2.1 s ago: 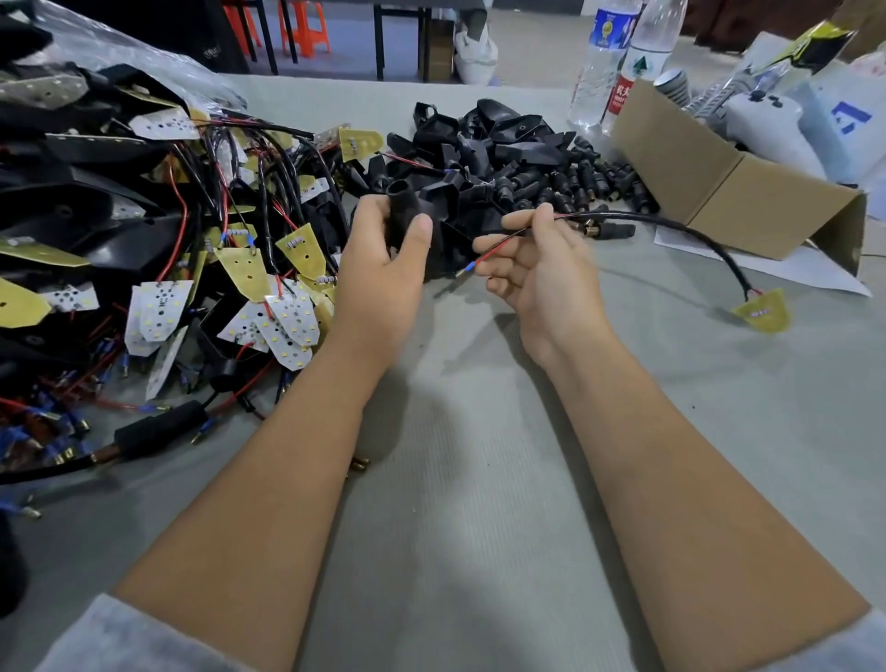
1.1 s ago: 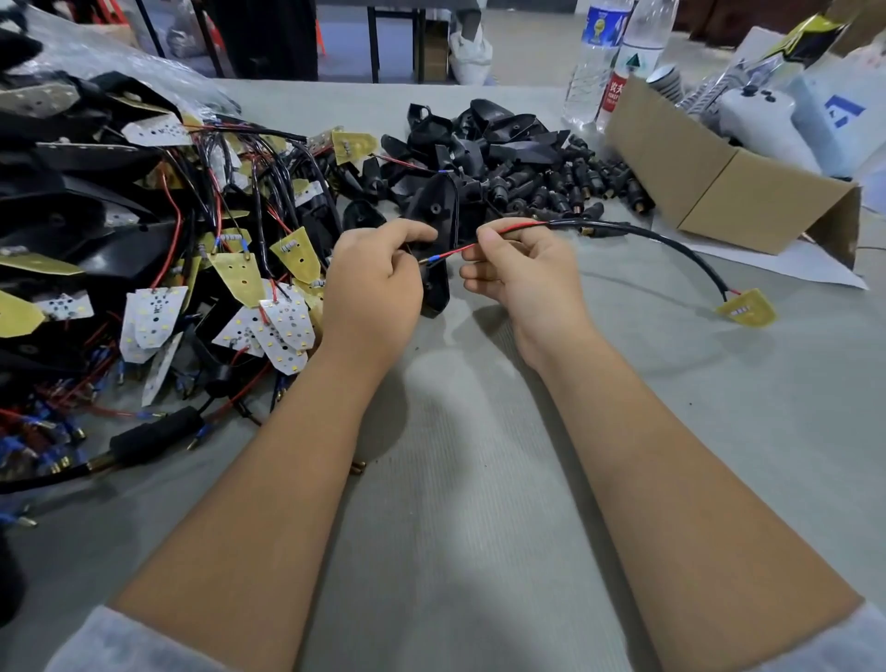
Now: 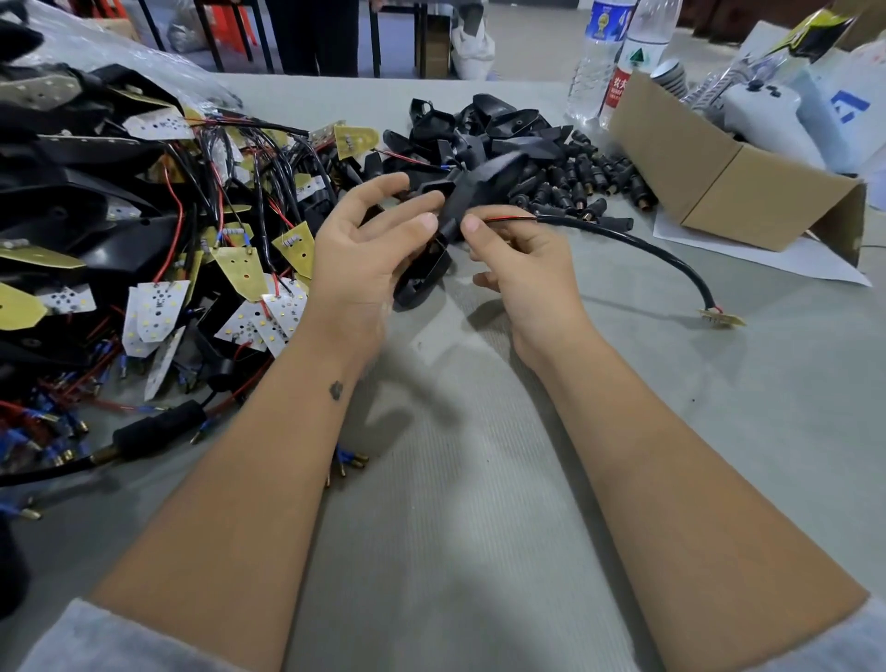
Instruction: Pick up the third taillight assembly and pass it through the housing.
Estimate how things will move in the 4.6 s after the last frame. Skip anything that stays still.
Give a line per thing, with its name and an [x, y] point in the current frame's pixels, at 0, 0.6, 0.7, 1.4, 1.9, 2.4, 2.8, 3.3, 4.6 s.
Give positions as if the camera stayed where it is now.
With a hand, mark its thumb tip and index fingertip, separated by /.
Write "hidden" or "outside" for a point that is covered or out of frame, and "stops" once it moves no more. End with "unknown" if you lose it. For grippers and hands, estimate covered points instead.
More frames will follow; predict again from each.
black plastic taillight housing: [485, 186] [489, 194] [503, 198] [465, 247] [468, 244] [476, 257] [449, 249] [437, 258] [449, 270]
LED board with black cable: [723, 319] [719, 302] [686, 301] [630, 276] [603, 312] [385, 213] [473, 258] [456, 235] [467, 239]
left hand: [430, 221]/[412, 185] [432, 208]/[466, 191] [395, 189]/[422, 161] [341, 179]/[388, 191] [438, 213]/[455, 198] [349, 190]/[374, 185] [422, 219]/[441, 211] [361, 200]/[376, 197] [424, 232]/[436, 212]
right hand: [462, 222]/[459, 220] [474, 208]/[460, 217] [476, 210]/[466, 214] [435, 253]/[446, 204] [448, 244]/[472, 235] [460, 251]/[481, 247] [429, 262]/[456, 228] [462, 245]/[453, 220] [467, 241]/[490, 210]

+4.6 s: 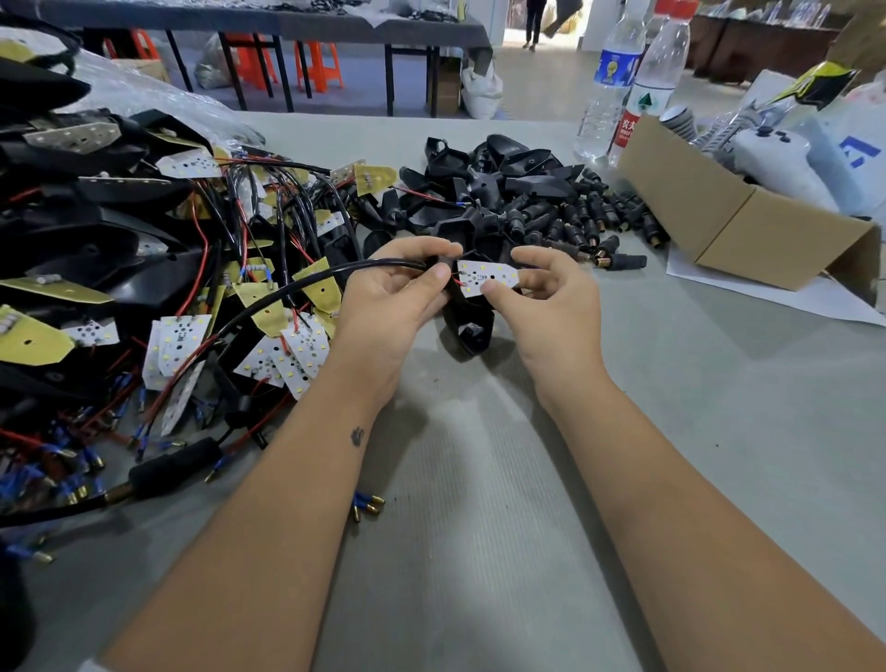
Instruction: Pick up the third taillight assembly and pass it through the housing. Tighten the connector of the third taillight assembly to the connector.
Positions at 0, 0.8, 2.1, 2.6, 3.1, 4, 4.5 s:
black plastic taillight housing: [467, 308] [446, 305] [501, 429] [523, 463] [545, 472] [512, 554] [511, 549]
LED board with black cable: [486, 278] [437, 291] [501, 421] [527, 467] [553, 476] [514, 573] [514, 566]
left hand: [443, 271]/[456, 253] [362, 238]/[388, 234] [488, 312]/[505, 337] [352, 235]/[391, 231] [336, 238]/[365, 236] [427, 280]/[456, 278] [435, 282]/[462, 281]
right hand: [485, 280]/[508, 250] [456, 278]/[454, 290] [528, 259]/[516, 277] [441, 298]/[444, 322] [437, 329]/[448, 357] [539, 298]/[553, 265] [546, 299]/[553, 267]

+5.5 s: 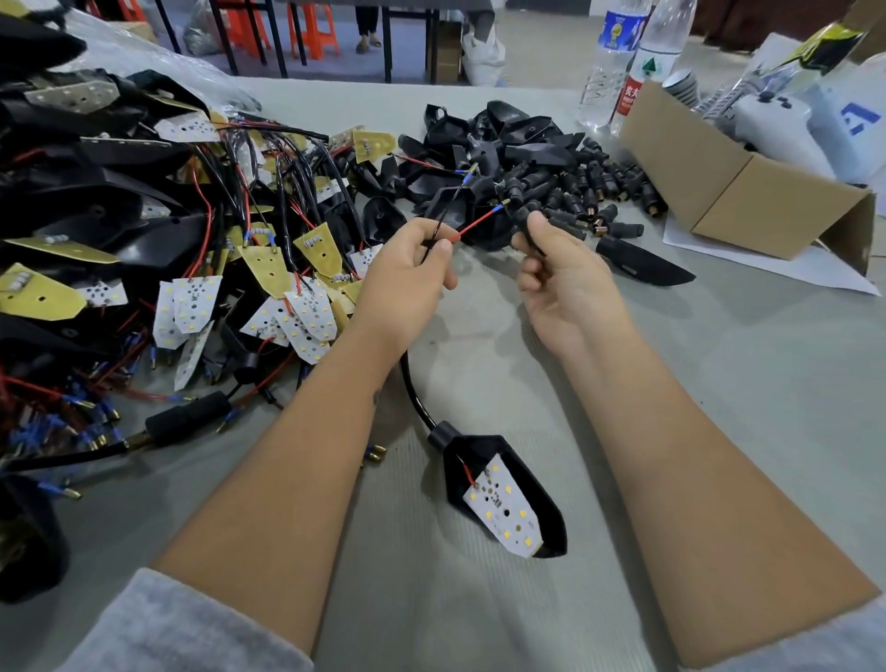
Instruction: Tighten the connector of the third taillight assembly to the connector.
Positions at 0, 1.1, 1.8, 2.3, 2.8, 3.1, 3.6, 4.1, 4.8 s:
black connector stem with brass thread: [530, 230] [538, 231] [549, 219] [540, 222] [543, 224] [551, 217] [522, 229] [471, 251] [476, 256]
left hand: [441, 238]/[458, 236] [452, 238]/[457, 249] [447, 234]/[455, 242] [437, 233]/[448, 240] [442, 238]/[452, 244] [456, 255]/[459, 266] [462, 251]/[461, 262] [430, 265]/[450, 249] [437, 244]/[465, 228]
right hand: [522, 222]/[530, 226] [537, 219]/[540, 228] [540, 203]/[538, 221] [526, 210]/[529, 216] [526, 214]/[534, 211] [538, 203]/[540, 213] [506, 220]/[507, 224] [466, 243]/[458, 245] [507, 222]/[474, 241]

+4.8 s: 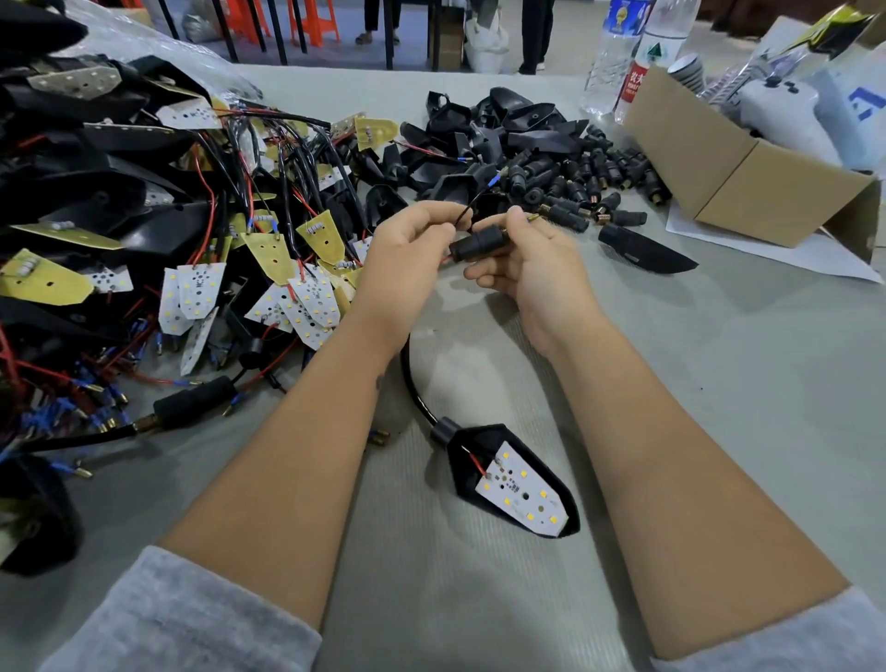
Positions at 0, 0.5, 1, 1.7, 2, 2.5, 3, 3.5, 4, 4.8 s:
black plastic taillight housing: [511, 479] [516, 514] [535, 516] [537, 518] [537, 519] [539, 519] [536, 519] [538, 518] [540, 520] [550, 515]
LED board with black cable: [522, 489] [521, 524] [549, 525] [564, 525] [564, 527] [566, 525] [558, 528] [543, 540] [579, 522] [568, 497]
black connector stem with brass thread: [479, 244] [493, 241] [519, 228] [516, 228] [508, 228] [495, 227] [486, 231] [489, 231] [488, 229] [501, 228]
left hand: [441, 231]/[469, 215] [416, 193]/[440, 189] [466, 228]/[477, 232] [473, 233]/[478, 238] [464, 232]/[471, 239] [458, 223]/[467, 235] [459, 229]/[465, 240] [462, 233]/[466, 248] [455, 233]/[466, 238] [479, 246]/[477, 239]
right hand: [511, 209]/[478, 228] [526, 211]/[492, 227] [553, 212]/[518, 215] [550, 208]/[513, 215] [541, 201]/[503, 211] [533, 201]/[492, 203] [488, 225]/[493, 206] [487, 223]/[488, 219] [484, 224]/[487, 219] [503, 211]/[502, 211]

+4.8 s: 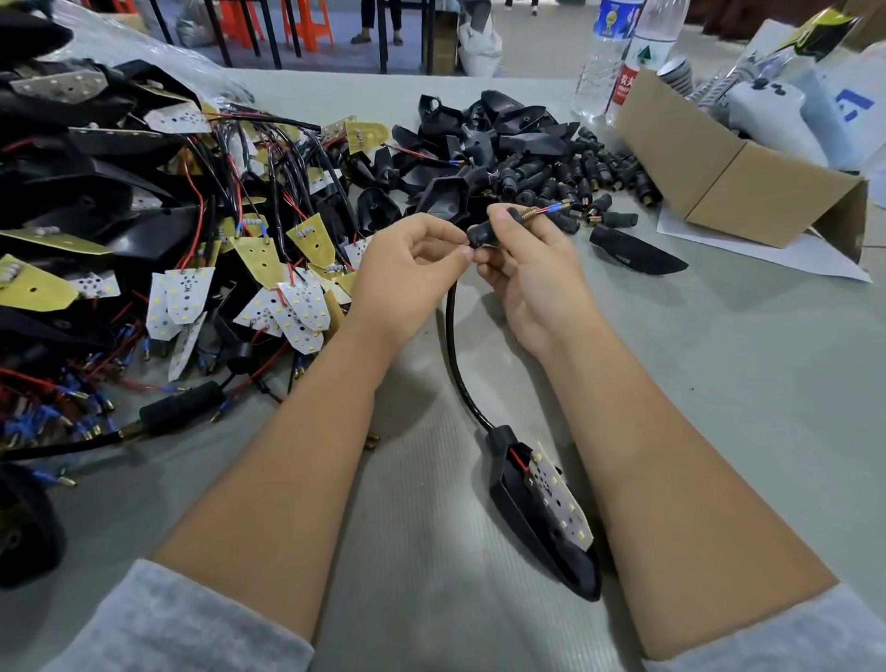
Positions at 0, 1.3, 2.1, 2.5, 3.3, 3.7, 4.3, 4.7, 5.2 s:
black plastic taillight housing: [541, 517] [493, 477] [454, 444] [453, 442] [427, 387] [425, 377] [440, 361] [440, 344] [430, 334]
LED board with black cable: [559, 499] [514, 464] [473, 433] [471, 433] [445, 389] [443, 381] [456, 363] [458, 343] [456, 323]
black connector stem with brass thread: [490, 230] [490, 236] [490, 240] [488, 238] [512, 230] [488, 236] [490, 243] [506, 234] [500, 234]
left hand: [468, 248]/[466, 241] [465, 239]/[462, 242] [457, 262]/[452, 238] [457, 262]/[451, 238] [467, 261]/[475, 265] [468, 248]/[470, 257] [472, 261]/[484, 284] [471, 266]/[480, 298] [477, 259]/[490, 282]
right hand: [492, 213]/[491, 213] [494, 210]/[491, 218] [491, 214]/[490, 225] [485, 219]/[480, 226] [519, 208]/[513, 214] [494, 211]/[484, 224] [487, 214]/[482, 231] [509, 207]/[506, 221] [505, 206]/[499, 217]

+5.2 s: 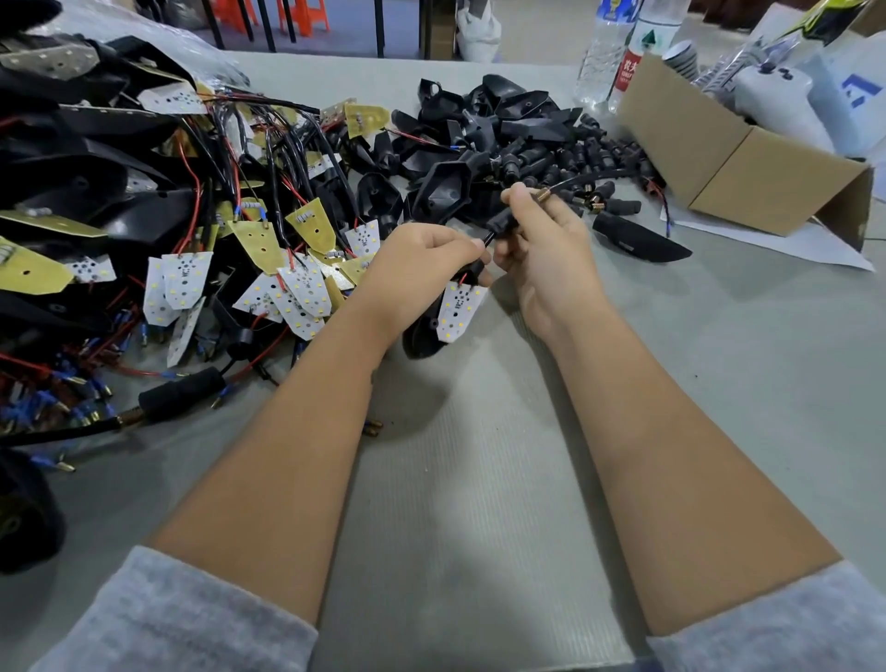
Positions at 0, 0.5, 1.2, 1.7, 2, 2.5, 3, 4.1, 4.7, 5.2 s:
black plastic taillight housing: [432, 321] [428, 318] [431, 223] [440, 226] [444, 223] [450, 228] [417, 212] [358, 202] [351, 195] [339, 166]
LED board with black cable: [458, 310] [455, 311] [433, 249] [448, 255] [451, 246] [463, 232] [419, 202] [350, 189] [341, 180] [340, 162]
black connector stem with brass thread: [504, 220] [493, 227] [503, 200] [504, 202] [510, 213] [515, 212] [489, 206] [439, 212] [432, 216] [424, 208]
empty black plastic taillight housing: [642, 238] [642, 238] [642, 238] [642, 238] [642, 238] [642, 238] [652, 243] [653, 284] stops
left hand: [480, 245]/[494, 269] [474, 243]/[486, 259] [419, 218]/[423, 197] [434, 254]/[458, 200] [441, 225]/[450, 197] [471, 250]/[455, 197] [402, 214]/[402, 191] [332, 182]/[356, 188] [318, 168]/[352, 177] [388, 180]/[405, 189]
right hand: [509, 191]/[503, 203] [494, 197]/[490, 207] [483, 209]/[490, 211] [460, 240]/[537, 190] [472, 236]/[537, 204] [489, 229]/[538, 197] [537, 235]/[545, 185] [470, 217]/[461, 214] [476, 227]/[467, 239] [467, 226]/[455, 229]

